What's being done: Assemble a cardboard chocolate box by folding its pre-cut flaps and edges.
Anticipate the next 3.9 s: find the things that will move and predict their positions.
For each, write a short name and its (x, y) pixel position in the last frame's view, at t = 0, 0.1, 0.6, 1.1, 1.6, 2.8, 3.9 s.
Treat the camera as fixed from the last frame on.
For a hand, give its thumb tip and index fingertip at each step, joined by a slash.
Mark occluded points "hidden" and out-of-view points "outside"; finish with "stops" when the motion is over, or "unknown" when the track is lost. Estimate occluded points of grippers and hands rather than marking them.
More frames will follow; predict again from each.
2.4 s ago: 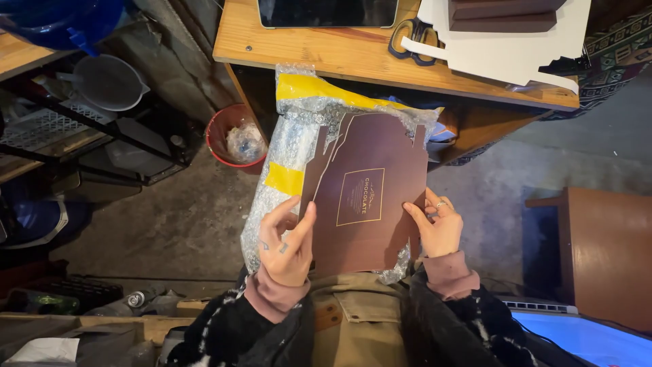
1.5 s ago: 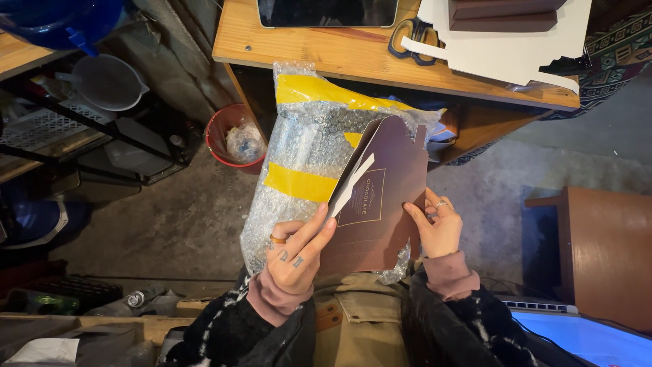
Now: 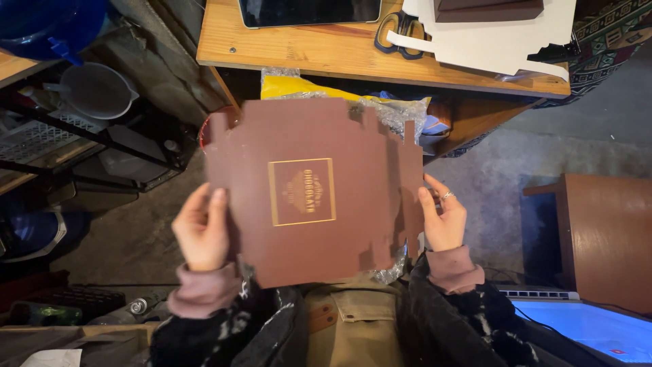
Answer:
brown chocolate box blank with white inside: (303, 192) (285, 190) (123, 124) (127, 128) (150, 126) (92, 146) hidden
stack of flat brown chocolate box blanks: (392, 190) (383, 190) (344, 195) (349, 190) (355, 192) (348, 153) (340, 156)
left hand: (222, 192)/(217, 181) (200, 194)/(196, 183) (120, 231)/(91, 225) (140, 234)/(121, 248) (161, 228)/(142, 237) (129, 246)/(119, 302) unknown
right hand: (423, 188)/(427, 177) (425, 188)/(428, 177) (432, 187)/(432, 175) (405, 197)/(421, 189) (432, 188)/(429, 186) (422, 161)/(425, 150) (412, 162)/(415, 155)

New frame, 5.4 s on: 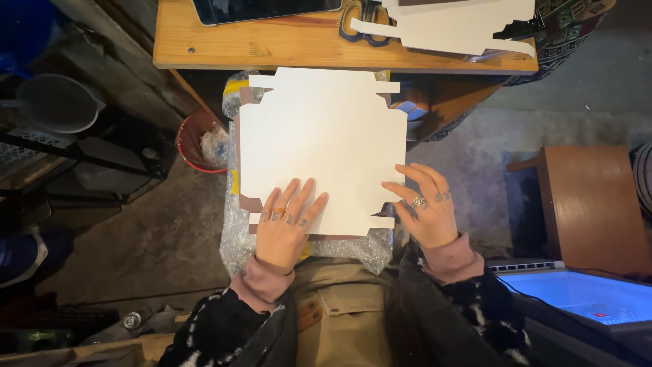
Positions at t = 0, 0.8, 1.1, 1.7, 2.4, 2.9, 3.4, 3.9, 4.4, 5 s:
brown chocolate box blank with white inside: (324, 151) (317, 157) (325, 173) (323, 173) (317, 181) (317, 184) (319, 185) (318, 187) (318, 184) (319, 181)
left hand: (306, 211)/(327, 195) (317, 222)/(321, 216) (315, 239)/(326, 229) (282, 182)/(267, 143) (289, 133)/(292, 136) (319, 180)/(302, 138) (319, 172)/(275, 132) (318, 168)/(310, 133) (316, 164)/(289, 127) (298, 145)/(296, 130)
right hand: (395, 195)/(382, 185) (351, 240)/(348, 205) (350, 142)/(357, 93) (342, 144)/(344, 109) (329, 130)/(325, 126) (321, 173)/(308, 137) (319, 165)/(345, 124) (319, 166)/(317, 130) (323, 164)/(350, 117) (341, 140)/(342, 123)

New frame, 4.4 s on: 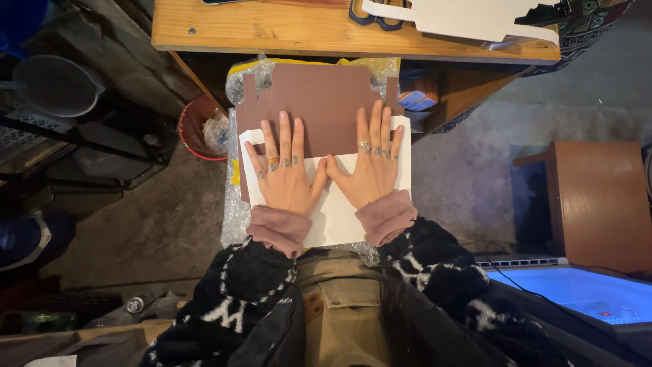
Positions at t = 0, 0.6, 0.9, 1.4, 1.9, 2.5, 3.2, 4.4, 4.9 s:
brown chocolate box blank with white inside: (325, 178) (326, 175) (330, 166) (331, 173) (326, 169) (325, 167) (327, 172) stops
left hand: (323, 158)/(297, 118) (305, 137)/(303, 122) (304, 110)/(303, 99) (301, 106)/(299, 106) (322, 141)/(307, 108) (320, 135)/(291, 106) (316, 121)/(314, 120) (301, 108)/(263, 79) (284, 105)/(254, 76)
right hand: (329, 158)/(360, 110) (350, 133)/(351, 116) (345, 108)/(346, 96) (339, 104)/(344, 105) (328, 137)/(316, 104) (335, 127)/(357, 94) (337, 118)/(338, 116) (347, 103)/(375, 64) (360, 100)/(391, 53)

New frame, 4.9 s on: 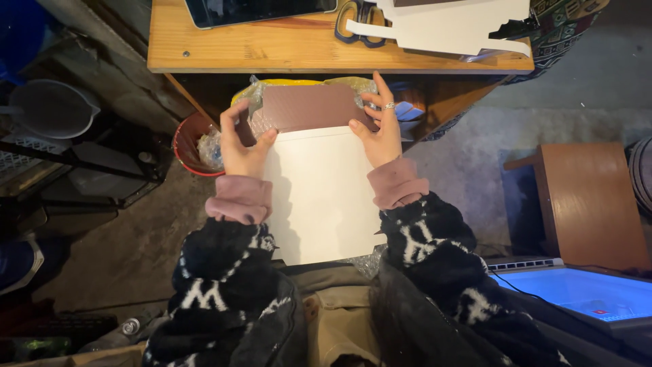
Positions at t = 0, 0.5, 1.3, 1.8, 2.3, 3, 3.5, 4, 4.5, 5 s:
brown chocolate box blank with white inside: (320, 192) (331, 188) (340, 161) (361, 86) (330, 118) (342, 141) (332, 171) (328, 171) (329, 169) (330, 166)
left hand: (278, 127)/(249, 101) (280, 132)/(272, 100) (293, 135)/(304, 104) unknown
right hand: (350, 120)/(378, 76) (383, 122)/(396, 84) (468, 161)/(465, 150) (419, 190)/(402, 179) (387, 179)/(387, 174) (370, 81)/(366, 72) (340, 137)/(332, 110) (336, 131)/(336, 128) (330, 154)/(330, 119) (337, 147)/(353, 111)

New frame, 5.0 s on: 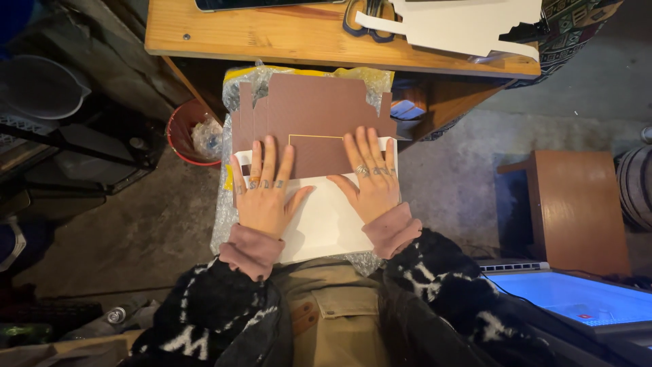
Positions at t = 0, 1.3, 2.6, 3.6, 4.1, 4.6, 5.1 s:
left hand: (314, 186)/(291, 146) (306, 148)/(305, 130) (305, 159)/(309, 153) (307, 151)/(305, 150) (307, 143)/(295, 145) (303, 139)/(268, 126) (283, 143)/(263, 131)
right hand: (326, 173)/(344, 137) (320, 141)/(317, 127) (324, 156)/(326, 148) (332, 150)/(335, 144) (322, 142)/(345, 144) (331, 136)/(367, 119) (362, 132)/(385, 112)

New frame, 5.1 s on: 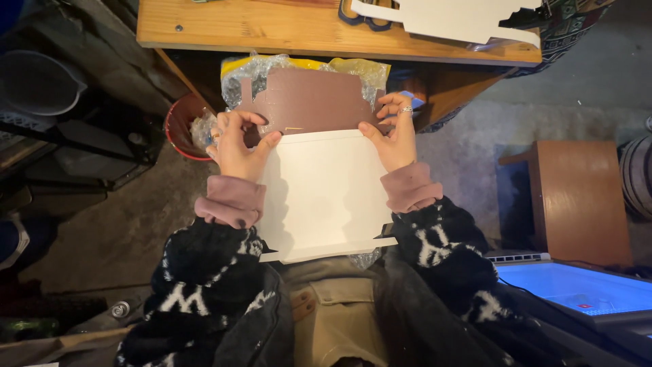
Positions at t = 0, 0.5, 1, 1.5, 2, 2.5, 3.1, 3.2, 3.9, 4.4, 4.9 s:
brown chocolate box blank with white inside: (322, 192) (333, 197) (312, 123) (320, 166) (320, 160) (322, 176) stops
left hand: (282, 134)/(261, 123) (323, 145)/(315, 121) (249, 142)/(244, 134) (280, 152)/(249, 97) (290, 140)/(283, 70) (291, 126)/(286, 110) (318, 175)/(305, 133) (319, 174)/(306, 132) (327, 176)/(310, 128) (323, 173)/(309, 121) (325, 168)/(286, 119)
right hand: (361, 122)/(384, 101) (408, 122)/(422, 111) (425, 137)/(437, 117) (360, 134)/(372, 89) (342, 124)/(336, 60) (339, 125)/(344, 108) (325, 174)/(317, 129) (322, 174)/(311, 127) (334, 173)/(343, 113) (331, 171)/(316, 120) (337, 166)/(352, 113)

